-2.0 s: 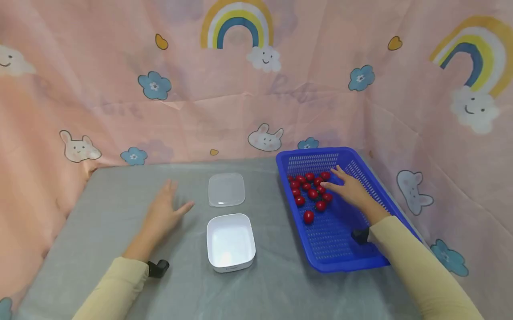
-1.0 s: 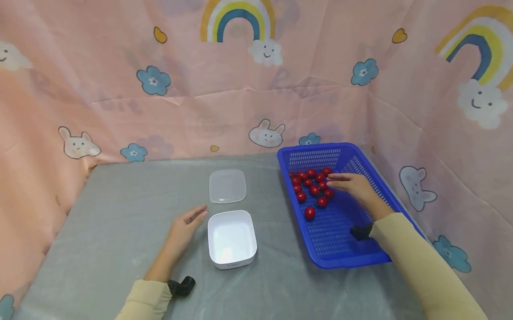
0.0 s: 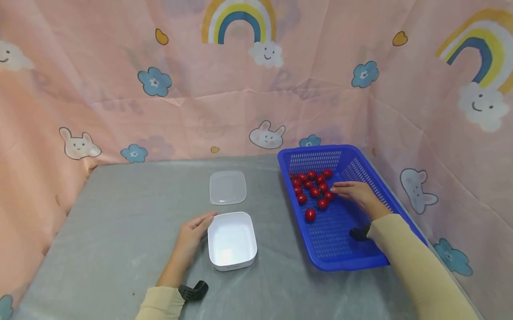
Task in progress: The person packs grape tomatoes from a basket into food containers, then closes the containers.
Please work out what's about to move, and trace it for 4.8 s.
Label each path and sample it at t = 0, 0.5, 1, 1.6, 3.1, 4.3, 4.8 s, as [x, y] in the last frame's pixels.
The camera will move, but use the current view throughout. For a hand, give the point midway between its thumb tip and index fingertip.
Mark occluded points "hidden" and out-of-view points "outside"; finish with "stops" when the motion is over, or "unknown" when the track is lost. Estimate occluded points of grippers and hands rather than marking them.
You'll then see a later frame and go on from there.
red grape tomato: [329, 196] [329, 195] [328, 195] [326, 187] [279, 176] [228, 222] [219, 232]
right hand: [339, 186] [336, 190] [333, 192] [336, 182] [285, 171] [236, 218] [225, 229]

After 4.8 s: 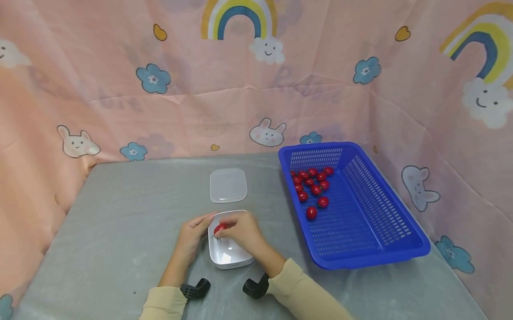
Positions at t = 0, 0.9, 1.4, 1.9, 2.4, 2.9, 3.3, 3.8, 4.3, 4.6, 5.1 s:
red grape tomato: [323, 203] [323, 203] [323, 203] [323, 203] [323, 203] [323, 203] [323, 203] [323, 203] [322, 202] [322, 201] [317, 190]
right hand: [226, 228] [226, 232] [228, 225] [256, 194] [301, 178] [327, 178] [333, 185] [331, 196] [327, 200] [326, 201] [324, 187]

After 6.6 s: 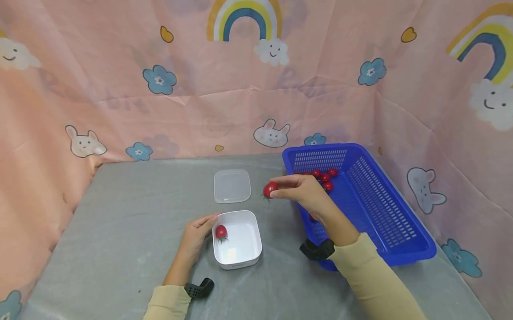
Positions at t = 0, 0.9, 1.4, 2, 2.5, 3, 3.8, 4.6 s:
red grape tomato: [270, 189] [240, 209] [230, 224] [231, 226] stops
right hand: [279, 186] [248, 206] [236, 222] [236, 227] [237, 227] [238, 226] [277, 190] [321, 198]

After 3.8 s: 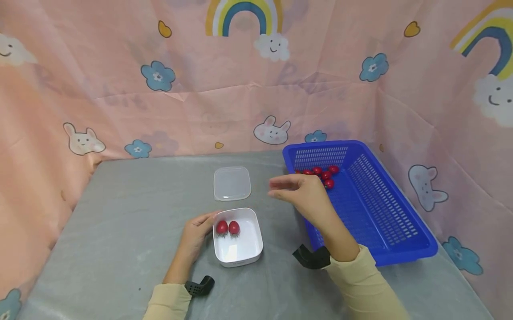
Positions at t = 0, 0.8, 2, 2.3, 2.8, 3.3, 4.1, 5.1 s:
red grape tomato: [315, 212] [315, 212] [314, 211] [309, 196] [297, 191] [267, 200] [231, 229] [230, 242]
right hand: [277, 188] [321, 196] [318, 207] [317, 192] [306, 185] [277, 195] [238, 227] [238, 222]

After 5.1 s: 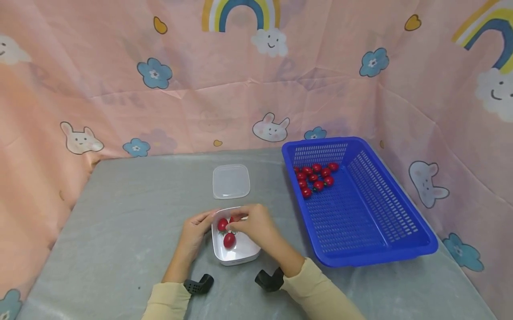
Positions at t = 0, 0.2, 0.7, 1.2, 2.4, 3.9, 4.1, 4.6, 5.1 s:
red grape tomato: [329, 180] [329, 180] [329, 180] [329, 180] [328, 181] [275, 169] [264, 174] [245, 192] [236, 203]
right hand: [236, 220] [249, 199] [304, 160] [334, 159] [337, 177] [283, 166] [273, 171] [253, 187] [242, 200]

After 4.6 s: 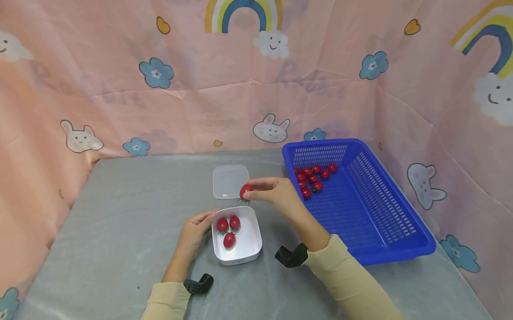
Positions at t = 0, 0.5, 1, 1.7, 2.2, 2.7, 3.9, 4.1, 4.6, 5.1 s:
red grape tomato: [246, 192] [237, 203] [224, 222] [222, 232] [225, 240] stops
red grape tomato: [317, 187] [317, 187] [317, 187] [317, 187] [317, 187] [317, 187] [317, 187] [318, 186] [317, 186] [317, 168]
right hand: [254, 187] [243, 200] [230, 221] [227, 231] [246, 184] [300, 148] [327, 179] [326, 181] [323, 183] [325, 164]

